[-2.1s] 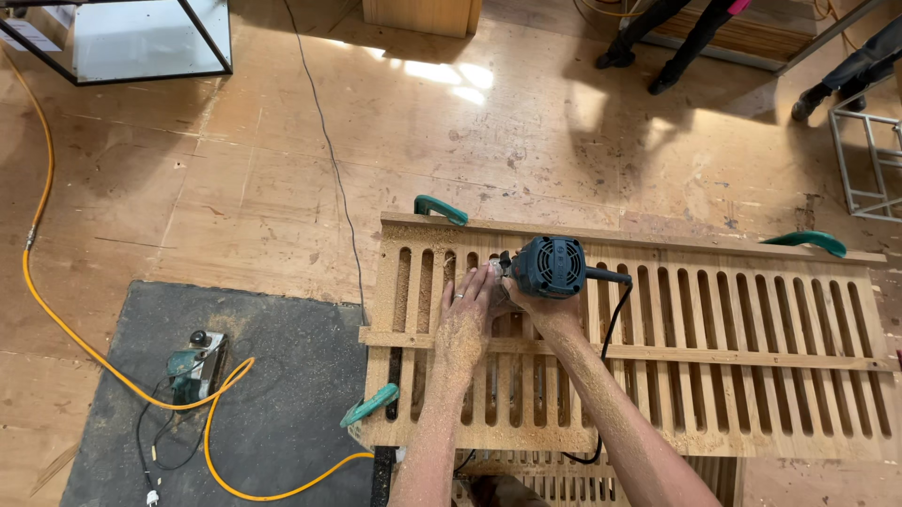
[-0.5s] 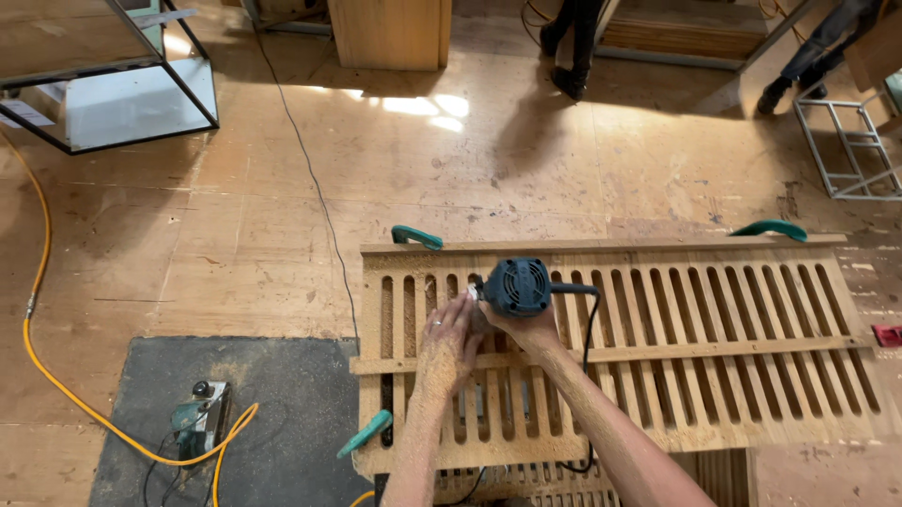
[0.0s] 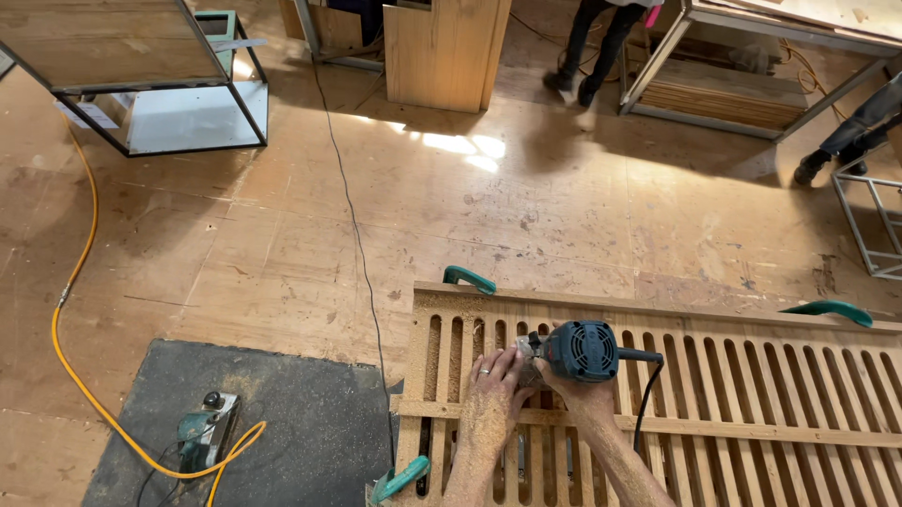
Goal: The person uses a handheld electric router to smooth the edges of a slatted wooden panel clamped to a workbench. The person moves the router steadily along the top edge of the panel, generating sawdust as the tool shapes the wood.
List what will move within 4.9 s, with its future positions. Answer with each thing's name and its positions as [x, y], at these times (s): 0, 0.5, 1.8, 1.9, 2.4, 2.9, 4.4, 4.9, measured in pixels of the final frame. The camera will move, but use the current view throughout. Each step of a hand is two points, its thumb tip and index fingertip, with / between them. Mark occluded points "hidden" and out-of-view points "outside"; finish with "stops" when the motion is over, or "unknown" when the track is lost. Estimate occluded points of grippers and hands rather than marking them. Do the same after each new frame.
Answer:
dark blue handheld electric router: [575, 352] [576, 326] [576, 316] [574, 314] [567, 333] [571, 359] [561, 328] [564, 354]
left hand: [530, 388]/[520, 353] [512, 366]/[517, 332] [520, 374]/[527, 325] [519, 374]/[526, 326] [518, 387]/[525, 347] [528, 400]/[526, 366] [548, 444]/[543, 408] [547, 434]/[533, 358]
right hand: [537, 362]/[558, 330] [539, 335]/[563, 316] [534, 321]/[557, 296] [533, 326]/[554, 303] [530, 339]/[560, 314] [526, 368]/[553, 339] [531, 338]/[541, 324] [522, 365]/[540, 341]

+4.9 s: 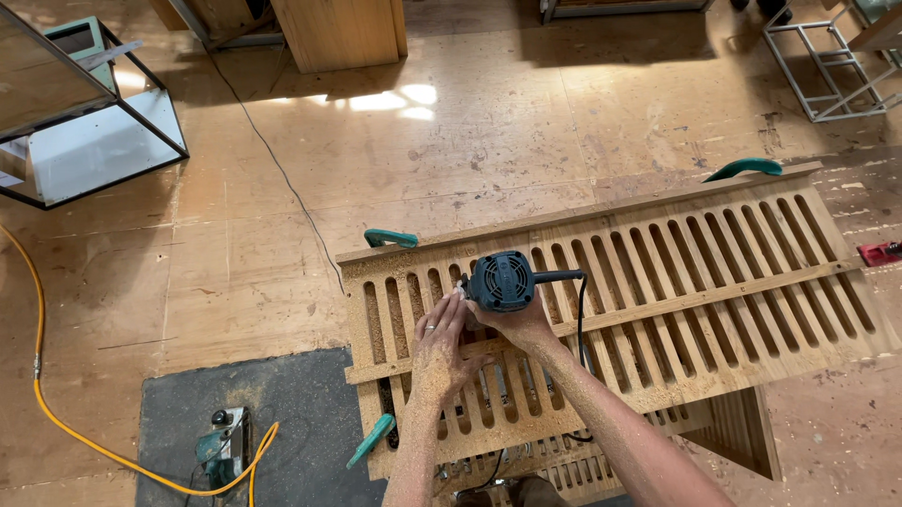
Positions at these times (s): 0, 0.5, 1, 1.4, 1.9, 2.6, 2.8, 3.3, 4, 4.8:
dark blue handheld electric router: [499, 283] [501, 292] [505, 300] [508, 303] [498, 274] [506, 296] [508, 300] [503, 303] [508, 306] [513, 294]
left hand: [495, 360]/[466, 295] [491, 355]/[452, 283] [490, 355]/[457, 289] [487, 354]/[455, 293] [493, 366]/[475, 320] [487, 364]/[464, 304] [487, 363]/[464, 308] [483, 356]/[459, 304] [484, 357]/[458, 305] [436, 279]/[475, 246]
right hand: [466, 304]/[480, 277] [467, 311]/[482, 283] [494, 294]/[489, 285] [529, 289]/[499, 286] [467, 293]/[484, 269] [468, 315]/[486, 282] [470, 318]/[481, 290] [494, 306]/[478, 294] [520, 292]/[497, 284] [526, 279]/[499, 271]

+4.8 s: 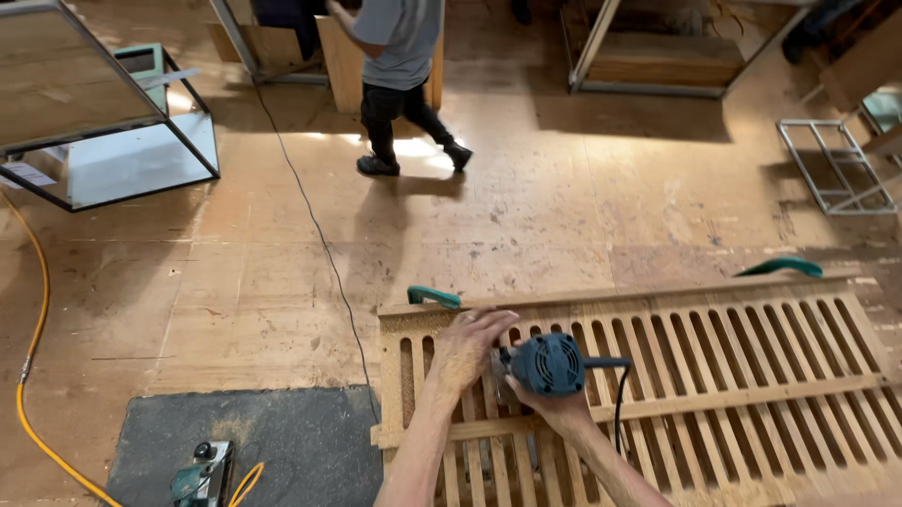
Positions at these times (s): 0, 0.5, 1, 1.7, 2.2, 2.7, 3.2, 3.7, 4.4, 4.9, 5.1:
dark blue handheld electric router: [544, 365] [541, 380] [544, 368] [532, 321] [523, 315] [529, 342] [525, 336] [522, 333] [535, 370] [533, 370] [529, 355]
left hand: [473, 343]/[517, 315] [419, 353]/[441, 327] [420, 353]/[445, 329] [497, 360]/[486, 326] [500, 354]/[493, 325] [508, 382]/[500, 350] [497, 384]/[492, 352] [531, 446]/[497, 357] [517, 439]/[502, 395] [516, 428]/[491, 386] [524, 433]/[494, 394]
right hand: [558, 350]/[532, 339] [508, 390]/[517, 355] [554, 351]/[530, 340] [499, 337]/[514, 313] [492, 328]/[500, 318] [495, 360]/[505, 343] [496, 354]/[507, 327] [497, 348]/[505, 327] [502, 386]/[515, 359] [534, 368]/[520, 352] [500, 374]/[516, 342]

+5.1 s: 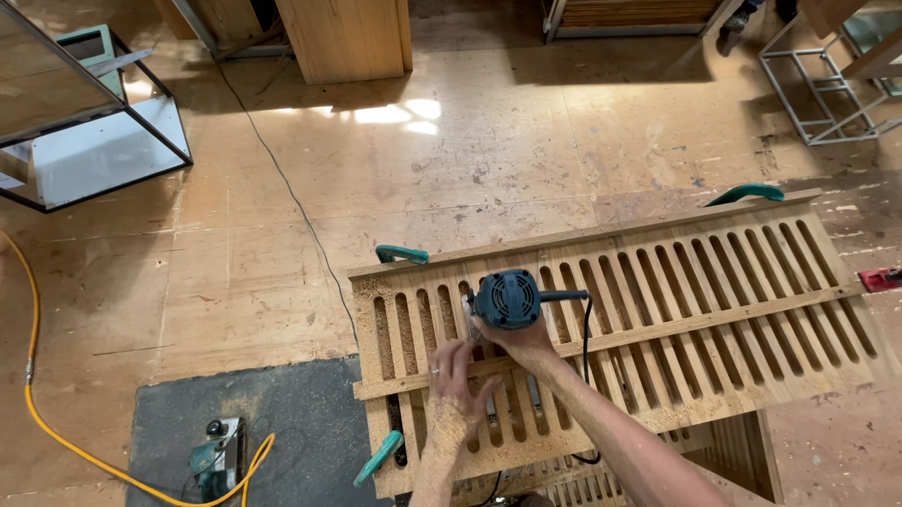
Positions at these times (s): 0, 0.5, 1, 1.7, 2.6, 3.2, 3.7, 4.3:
dark blue handheld electric router: [505, 301] [496, 288] [516, 319] [522, 319] [510, 280] [499, 265] [494, 267] [512, 302]
left hand: [502, 373]/[472, 340] [489, 373]/[490, 363] [479, 361]/[465, 349] [443, 310]/[465, 275] [479, 322]/[469, 284] [479, 308]/[466, 277] [480, 305]/[475, 280] [479, 342]/[476, 313]
right hand: [477, 322]/[493, 291] [473, 306]/[481, 282] [515, 316]/[502, 298] [487, 329]/[492, 301] [471, 296]/[491, 266] [458, 282]/[475, 255] [476, 275]/[479, 258] [509, 302]/[492, 292]

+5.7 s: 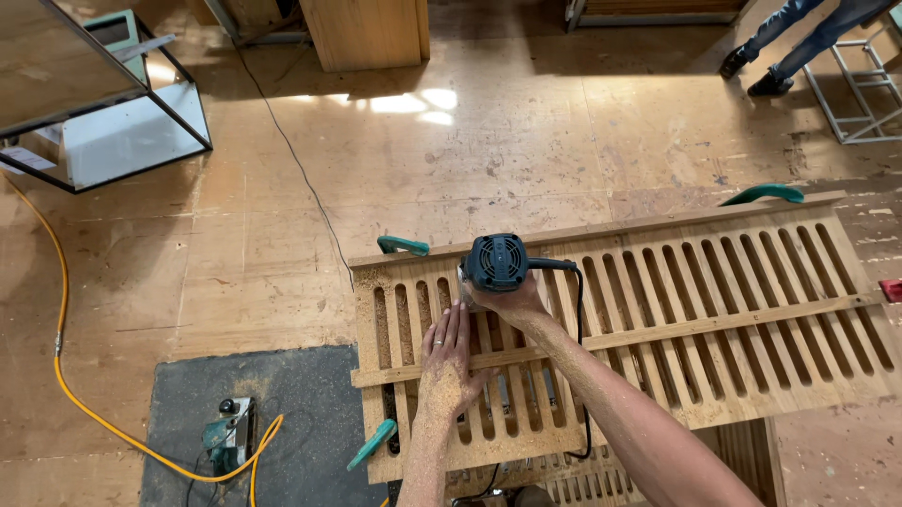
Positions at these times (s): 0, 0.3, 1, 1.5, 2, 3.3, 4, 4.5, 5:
dark blue handheld electric router: [495, 266] [485, 259] [489, 268] [509, 308] [511, 316] [500, 249] [496, 222] [480, 220] [469, 247]
left hand: [499, 365]/[463, 305] [496, 366]/[478, 311] [491, 387]/[452, 301] [494, 384]/[471, 303] [494, 382]/[470, 303] [483, 324]/[463, 279] [484, 308]/[463, 276] [470, 315]/[446, 281] [464, 336]/[443, 303]
right hand: [519, 256]/[474, 260] [462, 280]/[469, 264] [468, 293]/[471, 264] [468, 324]/[483, 299] [472, 334]/[488, 303] [461, 273]/[502, 234] [456, 245]/[485, 218] [431, 243]/[462, 217] [428, 272]/[458, 242]

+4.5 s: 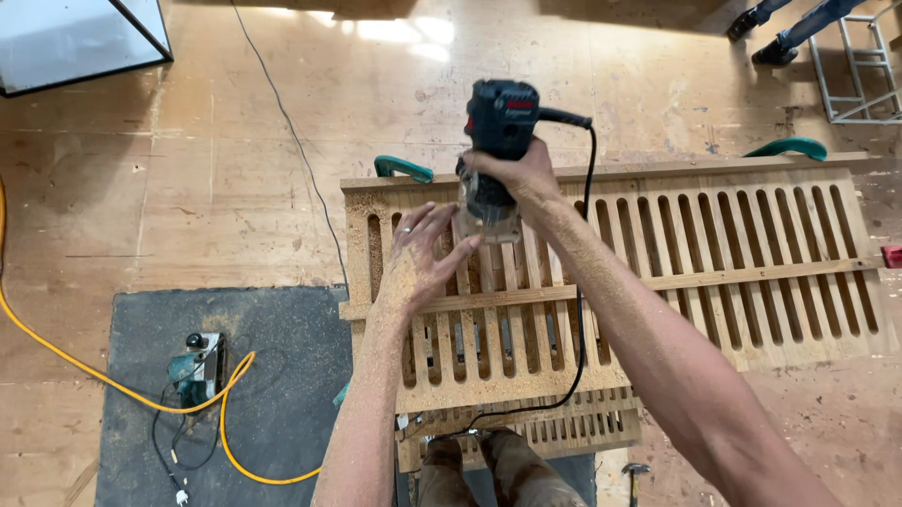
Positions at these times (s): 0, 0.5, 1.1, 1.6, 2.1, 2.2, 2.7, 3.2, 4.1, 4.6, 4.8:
dark blue handheld electric router: [498, 138] [479, 171] [486, 200] [496, 219] [499, 225] [501, 224] [506, 220] [503, 203] [516, 230] [517, 211] [508, 202]
left hand: [482, 240]/[453, 204] [470, 265]/[447, 230] [466, 275]/[448, 229] [465, 281]/[450, 228] [467, 281]/[450, 229] [469, 280]/[449, 229] [471, 271]/[447, 225] [469, 255]/[446, 208] [437, 222]/[474, 200] [435, 251]/[423, 211] [461, 253]/[448, 208]
right hand: [442, 157]/[475, 135] [433, 194]/[465, 166] [447, 223]/[473, 187] [455, 234]/[489, 195] [461, 240]/[499, 199] [462, 238]/[504, 199] [468, 235]/[503, 200] [469, 217]/[504, 185] [514, 227]/[508, 212] [467, 219]/[501, 193] [470, 214]/[502, 189]

